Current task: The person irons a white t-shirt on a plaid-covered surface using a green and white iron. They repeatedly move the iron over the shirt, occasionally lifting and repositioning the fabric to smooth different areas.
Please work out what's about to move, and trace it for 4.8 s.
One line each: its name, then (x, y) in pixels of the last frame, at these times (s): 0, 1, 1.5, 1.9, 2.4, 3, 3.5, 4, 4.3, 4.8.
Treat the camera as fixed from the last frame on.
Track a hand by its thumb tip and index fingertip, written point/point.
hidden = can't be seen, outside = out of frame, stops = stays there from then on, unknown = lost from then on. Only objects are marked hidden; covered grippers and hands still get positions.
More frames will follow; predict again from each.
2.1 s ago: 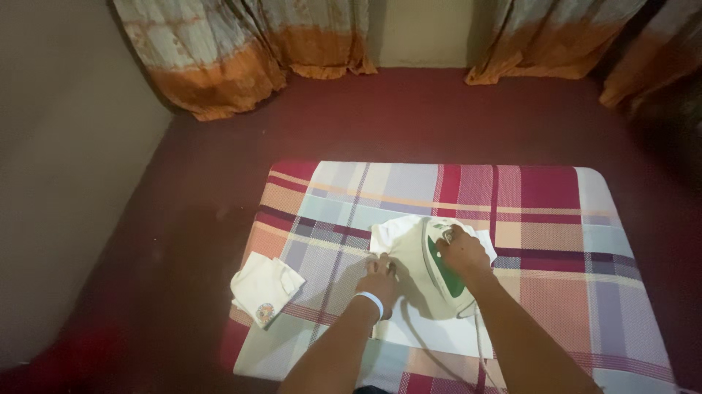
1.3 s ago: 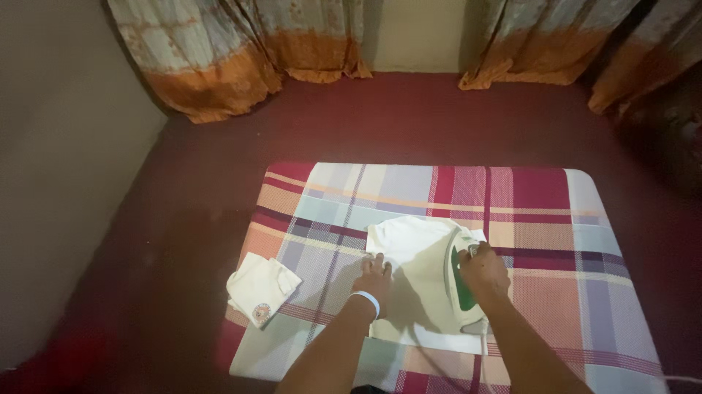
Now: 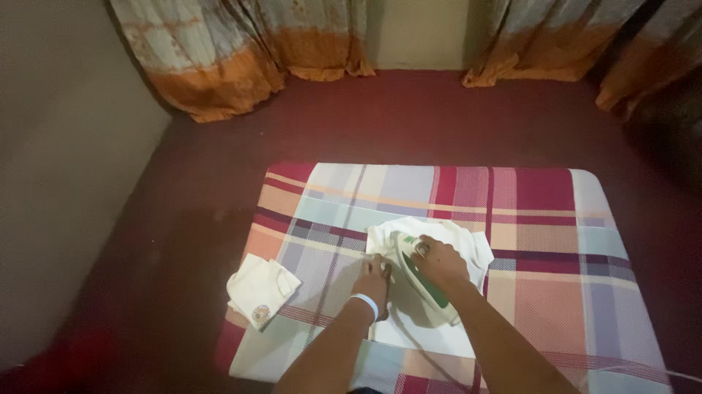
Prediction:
green and white iron: (426, 278) (419, 271) (423, 302) (426, 326) (417, 327) (412, 336) (435, 351) (418, 312) (420, 335) (444, 310)
left hand: (382, 312)/(387, 264) (385, 293)/(378, 254) (371, 282)/(371, 252) (374, 274)/(372, 247) (381, 287)/(380, 268) (377, 287)/(382, 262) (380, 295)/(385, 269) (380, 300)/(388, 269) (385, 289)/(386, 271) (383, 300)/(384, 272)
right hand: (414, 257)/(421, 238) (402, 247)/(417, 233) (403, 288)/(414, 266) (407, 309)/(420, 290) (393, 310)/(423, 326) (396, 337)/(417, 334) (420, 335)/(420, 340) (409, 289)/(414, 307) (408, 312)/(411, 328) (437, 285)/(440, 303)

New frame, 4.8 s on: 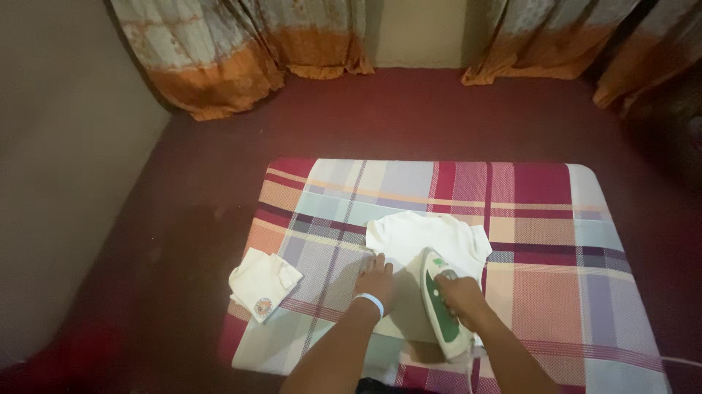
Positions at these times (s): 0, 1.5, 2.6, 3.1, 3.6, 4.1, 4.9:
green and white iron: (445, 303) (572, 335) (546, 334) stops
white t-shirt: (421, 274) (421, 274) (433, 281) (438, 280) (444, 271) (462, 276) (446, 193)
left hand: (384, 294)/(385, 266) (433, 293)/(438, 275) (384, 285)/(389, 281) (396, 284)/(401, 275) (418, 280)/(433, 259) (405, 261)/(412, 254) (386, 195)/(395, 187)
right hand: (438, 278)/(441, 296) (510, 278)/(551, 264) (386, 318)/(401, 304) (389, 309)/(409, 298) (460, 264)/(457, 264) (483, 281)/(476, 269) (511, 202)/(498, 199)

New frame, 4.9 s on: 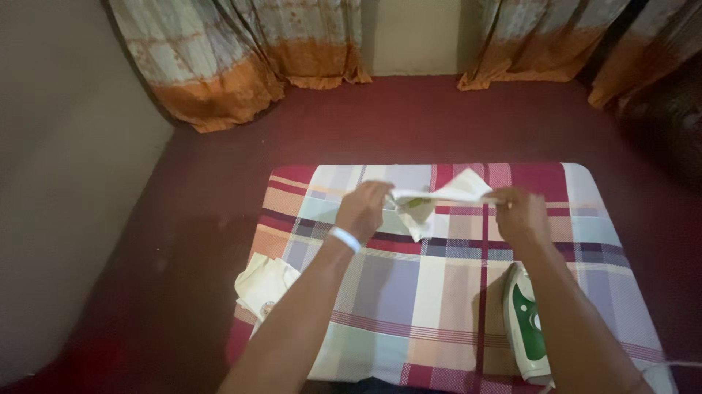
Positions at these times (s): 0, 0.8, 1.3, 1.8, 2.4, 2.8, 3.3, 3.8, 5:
green and white iron: (524, 322) (524, 322) (524, 322) (548, 322) (572, 325) (513, 294) (485, 293) (484, 284) (476, 302)
white t-shirt: (439, 197) (427, 276) (431, 287) (432, 284) (432, 284) (434, 292) (427, 293) (423, 292) (429, 290)
left hand: (381, 201)/(390, 192) (375, 335)/(384, 322) (400, 330)/(401, 321) (463, 305)/(465, 288) (519, 325)/(524, 283) (438, 274)/(429, 250) (392, 257)/(376, 237) (382, 248)/(377, 240) (414, 300)/(422, 272)
right hand: (502, 204)/(490, 201) (485, 326)/(479, 321) (490, 327)/(489, 318) (529, 297)/(553, 293) (548, 305)/(568, 309) (488, 283)/(504, 272) (463, 292)/(474, 277) (457, 286)/(468, 276) (454, 286)/(473, 270)

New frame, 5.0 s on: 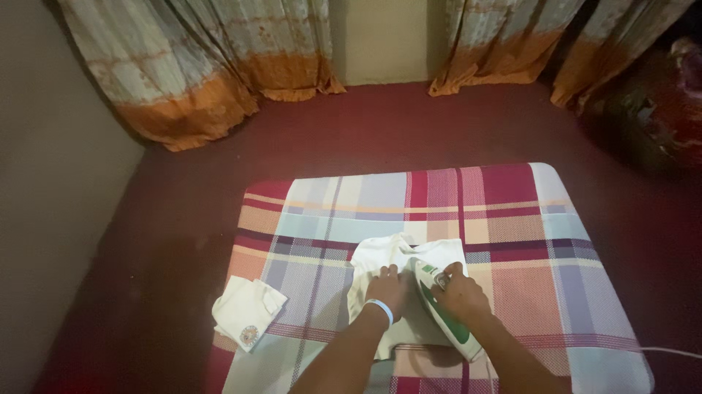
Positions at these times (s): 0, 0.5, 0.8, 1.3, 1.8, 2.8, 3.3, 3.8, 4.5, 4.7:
green and white iron: (448, 306) (444, 291) (450, 304) (447, 289) (448, 300) (443, 291) (441, 292) (441, 293) (436, 287) (433, 297)
left hand: (395, 306)/(401, 277) (393, 306)/(395, 279) (396, 305)/(396, 277) (396, 306)/(398, 271) (371, 256)/(362, 234) (371, 235)/(363, 240) (371, 237)/(366, 233) (367, 230)/(363, 216) (371, 270)/(349, 259) (370, 278)/(346, 267)
right hand: (432, 289)/(450, 271) (431, 271)/(448, 257) (438, 285)/(457, 269) (435, 268)/(455, 255) (438, 291)/(443, 269) (433, 281)/(438, 259) (430, 289)/(427, 267) (434, 289)/(429, 266) (424, 281)/(429, 259) (419, 293)/(418, 268)

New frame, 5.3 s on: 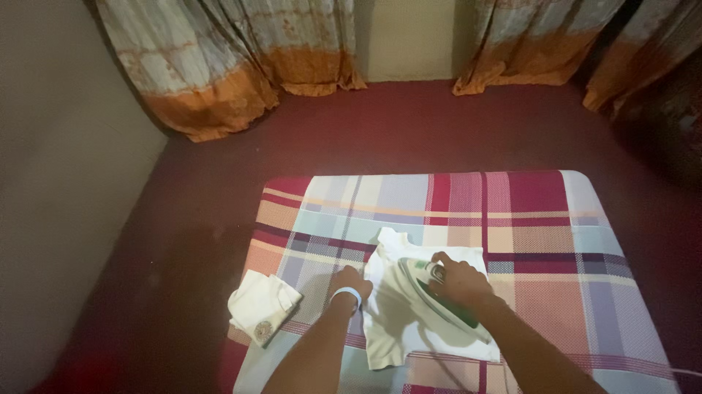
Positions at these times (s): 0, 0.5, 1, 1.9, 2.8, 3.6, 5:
green and white iron: (443, 295) (433, 301) (432, 297) (450, 306) (456, 300) (461, 311) (438, 313)
left hand: (366, 284)/(354, 279) (372, 263)/(365, 259) (366, 257)/(364, 259) (392, 261)/(383, 247) (404, 292)/(406, 272) (402, 295)/(398, 280) (353, 312)/(351, 316)
right hand: (432, 286)/(435, 262) (420, 297)/(417, 274) (421, 295)/(417, 273) (438, 295)/(442, 270) (444, 285)/(449, 263) (451, 308)/(446, 285) (426, 312)/(421, 284)

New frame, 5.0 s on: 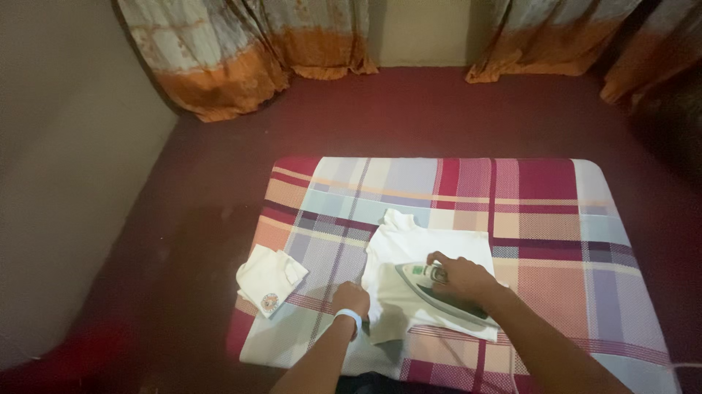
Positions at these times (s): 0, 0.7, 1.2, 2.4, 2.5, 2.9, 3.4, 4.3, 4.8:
green and white iron: (445, 292) (417, 286) (445, 305) (423, 309) (420, 306) (442, 318) (405, 318) (449, 297) (464, 296)
left hand: (360, 290)/(359, 293) (362, 295)/(361, 293) (361, 291)/(351, 291) (368, 287)/(353, 281) (368, 284)/(354, 277) (370, 279)/(368, 271) (372, 275)/(371, 269) (375, 276)/(370, 268) (399, 309)/(401, 304)
right hand: (434, 290)/(429, 264) (399, 284)/(399, 261) (430, 309)/(428, 283) (406, 319)/(406, 293) (403, 315)/(401, 291) (420, 326)/(419, 301) (391, 329)/(385, 303) (437, 291)/(435, 267) (452, 292)/(450, 265)

